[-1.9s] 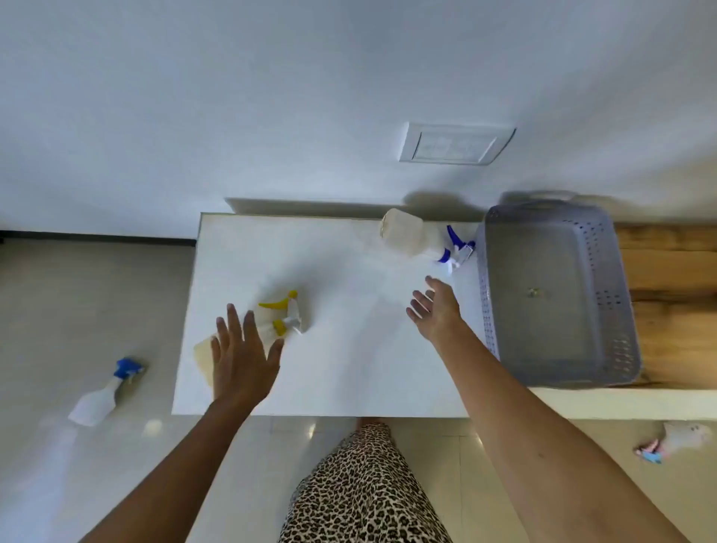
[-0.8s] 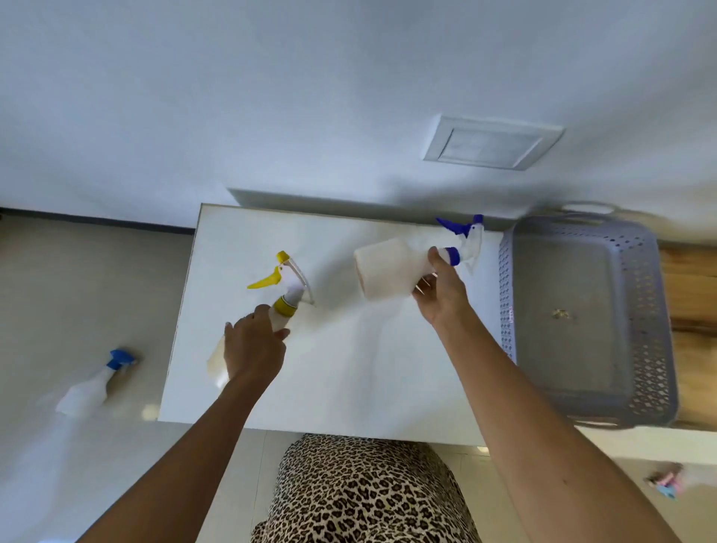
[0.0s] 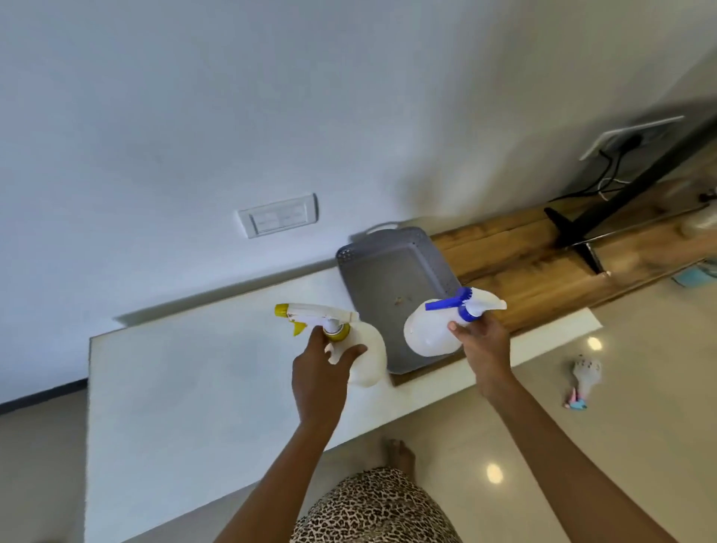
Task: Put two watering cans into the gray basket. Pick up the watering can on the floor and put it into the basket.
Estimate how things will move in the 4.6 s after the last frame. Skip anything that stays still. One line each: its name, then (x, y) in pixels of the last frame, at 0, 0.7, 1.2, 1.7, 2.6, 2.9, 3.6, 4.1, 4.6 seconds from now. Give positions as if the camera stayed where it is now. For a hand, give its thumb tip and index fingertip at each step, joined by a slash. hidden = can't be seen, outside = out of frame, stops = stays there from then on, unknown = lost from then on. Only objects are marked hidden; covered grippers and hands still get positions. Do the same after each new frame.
spray bottle with yellow trigger and yellow nozzle: (352, 345) (405, 320) (404, 329) stops
spray bottle with dark blue trigger and white head: (441, 324) (453, 305) (450, 312) (448, 318) stops
spray bottle with pink and light blue head: (585, 378) (585, 378) (585, 378) (585, 378) (585, 378) (585, 378) (586, 378) (596, 374) (673, 351)
left hand: (365, 342)/(343, 325) (419, 316)/(392, 308) (418, 329)/(395, 318) (432, 363)/(407, 341) (621, 385)/(623, 369) (642, 386)/(643, 376) (551, 390)/(551, 382) (568, 380)/(569, 373) (680, 388)/(683, 363)
right hand: (449, 326)/(461, 306) (457, 310)/(460, 297) (452, 315)/(452, 301) (459, 331)/(474, 308) (653, 394)/(660, 389) (677, 414)/(673, 406) (583, 395)/(587, 401) (592, 392)/(594, 398) (676, 365)/(677, 383)

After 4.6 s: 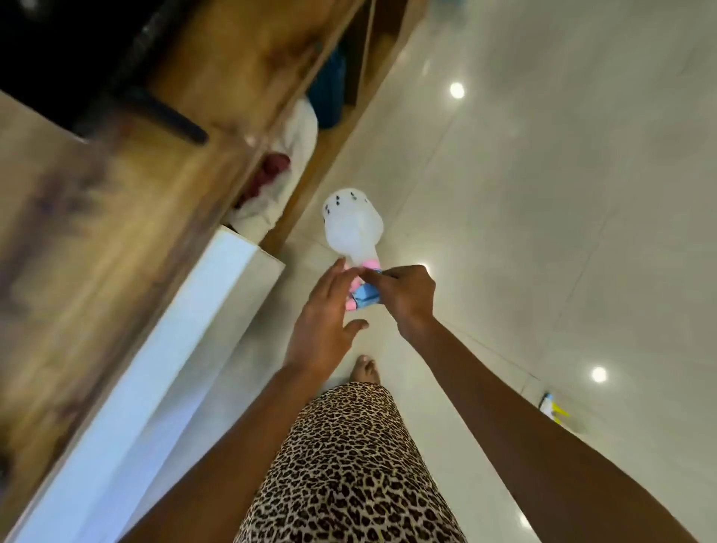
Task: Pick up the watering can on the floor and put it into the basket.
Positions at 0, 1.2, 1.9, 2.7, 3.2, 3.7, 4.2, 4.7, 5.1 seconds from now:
spray bottle with pink and light blue head: (355, 237) hidden outside outside outside stops

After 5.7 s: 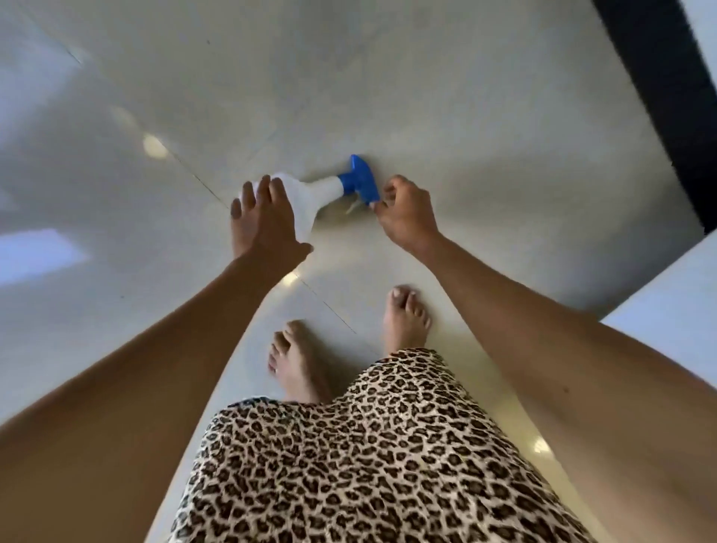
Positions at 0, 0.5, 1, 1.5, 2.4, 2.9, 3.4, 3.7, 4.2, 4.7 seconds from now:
spray bottle with solid blue head: (307, 198) (302, 192) hidden hidden hidden hidden hidden hidden outside outside
left hand: (307, 247)/(274, 183) (300, 236)/(257, 169) unknown
right hand: (373, 203)/(383, 194) (380, 169)/(382, 187) unknown

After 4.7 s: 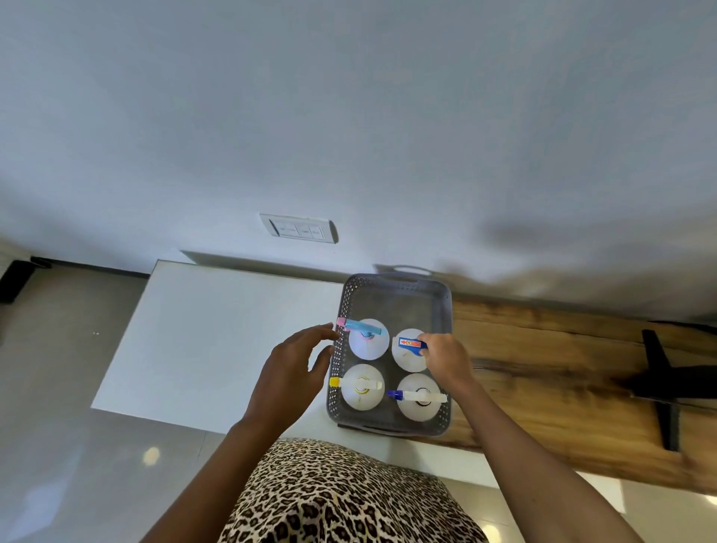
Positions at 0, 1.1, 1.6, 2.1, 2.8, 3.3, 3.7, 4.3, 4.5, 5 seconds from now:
left hand: (331, 351)/(338, 332) (365, 389)/(383, 379) outside outside outside outside outside outside outside unknown
right hand: (420, 347)/(420, 333) (435, 411)/(452, 384) outside outside outside outside outside outside outside unknown

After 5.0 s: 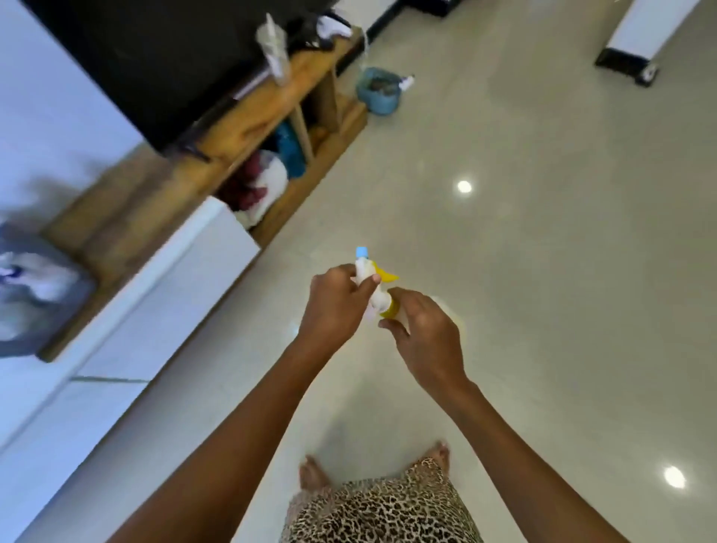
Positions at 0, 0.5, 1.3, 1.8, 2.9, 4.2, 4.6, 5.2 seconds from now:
spray bottle with yellow trigger and light blue nozzle: (398, 311) (9, 344) outside outside outside outside stops
left hand: (358, 267)/(359, 276) outside outside outside outside outside outside outside
right hand: (369, 326)/(374, 301) (62, 328)/(46, 294) outside outside outside outside outside outside

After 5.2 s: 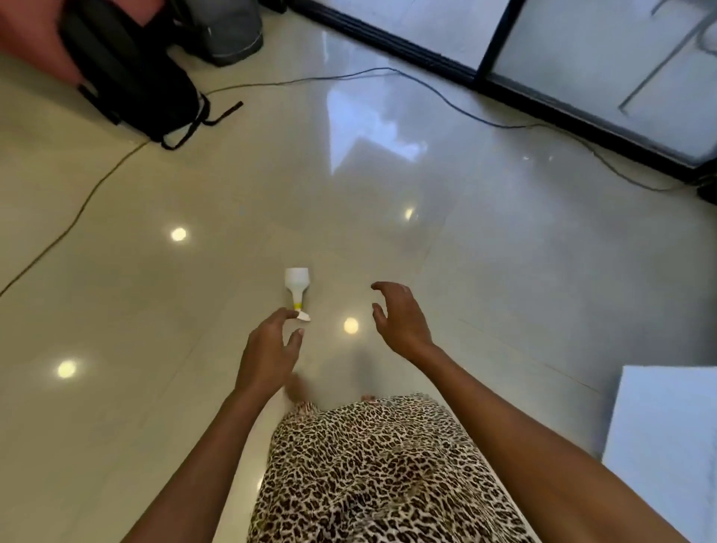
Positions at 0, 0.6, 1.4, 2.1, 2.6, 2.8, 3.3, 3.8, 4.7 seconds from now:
spray bottle with white head and yellow collar: (297, 288) (297, 288) (302, 274) (269, 209) (410, 246) (550, 352) outside outside outside
left hand: (296, 322)/(294, 308) (279, 296)/(279, 293) (291, 296)/(281, 296) (252, 187)/(247, 170) (401, 266)/(396, 217) (551, 397)/(550, 311) outside outside outside
right hand: (373, 300)/(370, 280) (307, 290)/(299, 285) (304, 288)/(301, 290) (265, 211)/(275, 196) (406, 236)/(428, 222) (571, 342)/(606, 322) outside outside outside

